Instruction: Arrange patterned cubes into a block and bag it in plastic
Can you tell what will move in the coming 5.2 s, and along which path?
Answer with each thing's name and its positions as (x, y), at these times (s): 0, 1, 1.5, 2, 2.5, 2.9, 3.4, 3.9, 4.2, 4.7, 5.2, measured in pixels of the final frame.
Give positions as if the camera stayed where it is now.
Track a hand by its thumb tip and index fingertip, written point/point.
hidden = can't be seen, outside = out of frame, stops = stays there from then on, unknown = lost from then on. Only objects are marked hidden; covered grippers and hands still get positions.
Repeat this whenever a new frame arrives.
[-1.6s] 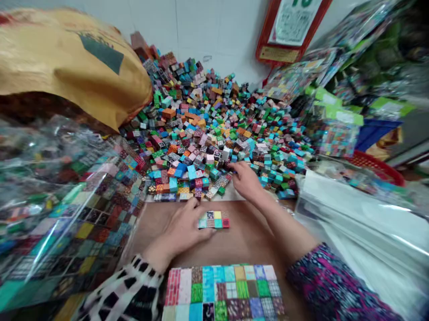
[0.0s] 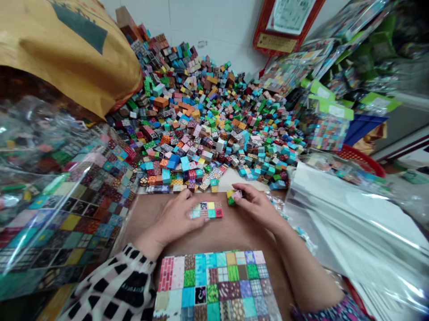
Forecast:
green, yellow, pink and black cube cluster: (233, 196) (231, 210) (229, 213) (228, 211) (228, 211) (227, 211) (226, 211) stops
teal and orange-striped cube pair: (214, 185) (214, 185) (214, 185) (214, 185) (229, 185) (239, 211) (237, 211) stops
left hand: (205, 218)/(205, 201) (205, 218)/(205, 204) (204, 220)/(207, 205) (203, 221)/(203, 206) (204, 221)/(204, 207) (203, 221)/(202, 208) (202, 220)/(203, 207) (202, 219)/(202, 200) (203, 218)/(200, 201) (202, 209)/(198, 201) (203, 208)/(199, 200)
right hand: (234, 195)/(231, 186) (231, 217)/(224, 204) (221, 221)/(215, 207) (223, 196)/(219, 183) (228, 192)/(229, 182) (238, 221)/(229, 204) (231, 220)/(224, 205) (226, 222)/(222, 207) (252, 185)/(249, 178) (270, 173)/(273, 157) (264, 172)/(270, 159)

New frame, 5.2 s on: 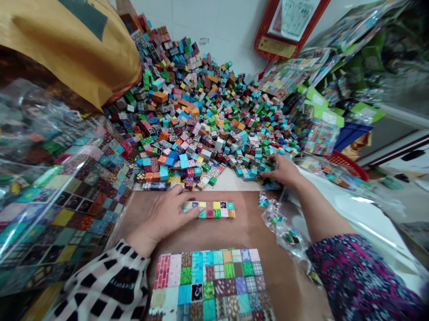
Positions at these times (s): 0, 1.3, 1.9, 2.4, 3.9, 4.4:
dark green and teal cube cluster: (268, 173) (253, 186) (251, 211) (249, 212) (247, 210) (243, 212)
right hand: (260, 173)/(267, 160) (251, 191)/(253, 180) (248, 218)/(248, 205) (247, 221)/(244, 204) (251, 216)/(248, 202) (246, 218)/(236, 205)

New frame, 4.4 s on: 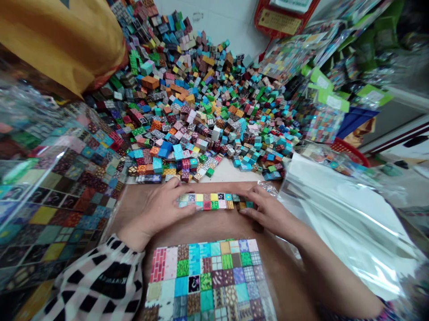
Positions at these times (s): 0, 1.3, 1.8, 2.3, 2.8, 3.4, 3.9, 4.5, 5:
two-row strip of patterned cubes: (208, 202) (203, 201) (198, 201) stops
green, yellow, pink and black cube cluster: (218, 201) (211, 200) (208, 200) stops
teal and orange-striped cube pair: (229, 201) (223, 201) (219, 199) stops
dark green and teal cube cluster: (241, 202) (232, 203) (229, 200) stops
dark brown cube: (258, 227) (258, 227) (258, 227) (254, 220) (252, 206) (230, 186) (210, 161) hidden hidden
left hand: (196, 206)/(195, 191) (189, 189)/(187, 189) (172, 178)/(169, 194) (151, 166)/(160, 182) (154, 166)/(163, 183) (155, 166)/(164, 182) (158, 167)/(166, 183) (160, 168)/(167, 184) (162, 168)/(168, 184)
right hand: (244, 209)/(234, 196) (224, 208)/(218, 192) (256, 197)/(252, 186) (253, 220)/(248, 217) (252, 209)/(245, 206) (230, 185)/(225, 183) (210, 164)/(206, 159) (191, 150)/(181, 148) (193, 148)/(182, 147)

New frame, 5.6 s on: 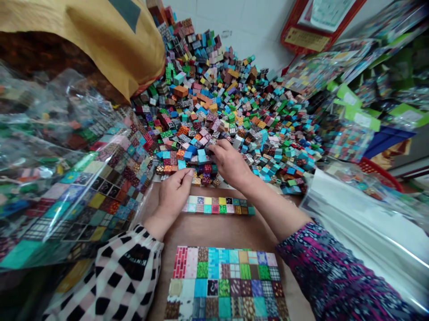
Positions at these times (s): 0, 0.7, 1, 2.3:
light blue and dark cube cluster: (204, 156) (203, 158) (202, 160) (217, 171)
left hand: (191, 172)/(194, 170) (199, 176)/(200, 163) (198, 176)/(201, 165) (191, 173)/(194, 177)
right hand: (216, 155)/(205, 152) (217, 156)/(207, 153) (215, 158)/(203, 153) (218, 180)/(215, 165)

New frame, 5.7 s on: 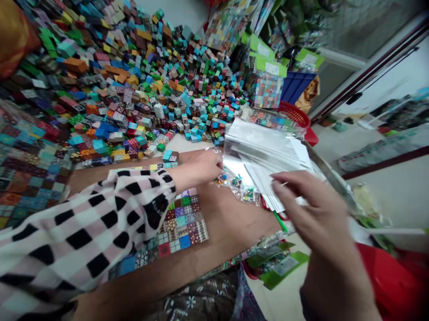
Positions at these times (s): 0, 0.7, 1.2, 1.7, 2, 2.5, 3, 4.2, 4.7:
small clear packet of blue and orange pieces: (223, 177) (216, 179) (213, 175) (212, 163) (207, 153) (205, 158) (199, 161) (162, 136) hidden
small clear packet of green pieces: (245, 191) (245, 191) (236, 180) (230, 174) (211, 178) (209, 179) (222, 166) hidden hidden
left hand: (220, 173)/(220, 175) (217, 175)/(217, 175) (214, 172)/(214, 168) (214, 156)/(212, 156) (207, 147)/(205, 147) (201, 154)/(202, 153) (198, 154)/(195, 153) (163, 128)/(148, 130) (62, 101)/(48, 83)
right hand: (264, 194)/(261, 182) (257, 191)/(253, 183) (234, 188)/(234, 175) (226, 184)/(227, 179) (209, 185)/(212, 180) (209, 187)/(211, 181) (235, 164)/(232, 161) (202, 179)/(213, 158) (208, 186)/(211, 176)

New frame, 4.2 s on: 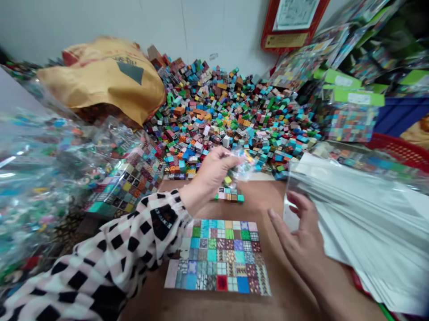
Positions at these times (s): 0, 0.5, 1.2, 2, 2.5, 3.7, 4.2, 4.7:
left hand: (243, 159)/(230, 158) (176, 133)/(172, 122) (203, 187)/(208, 182) (181, 229)/(178, 212) (174, 234)/(176, 219) (190, 297)/(199, 232) (179, 296)/(186, 219) (181, 293)/(189, 217)
right hand: (272, 214)/(287, 193) (270, 221)/(273, 209) (280, 218)/(277, 211) (285, 217)/(280, 213) (281, 240)/(274, 225) (193, 308)/(197, 237) (269, 303)/(256, 222) (254, 298)/(246, 219)

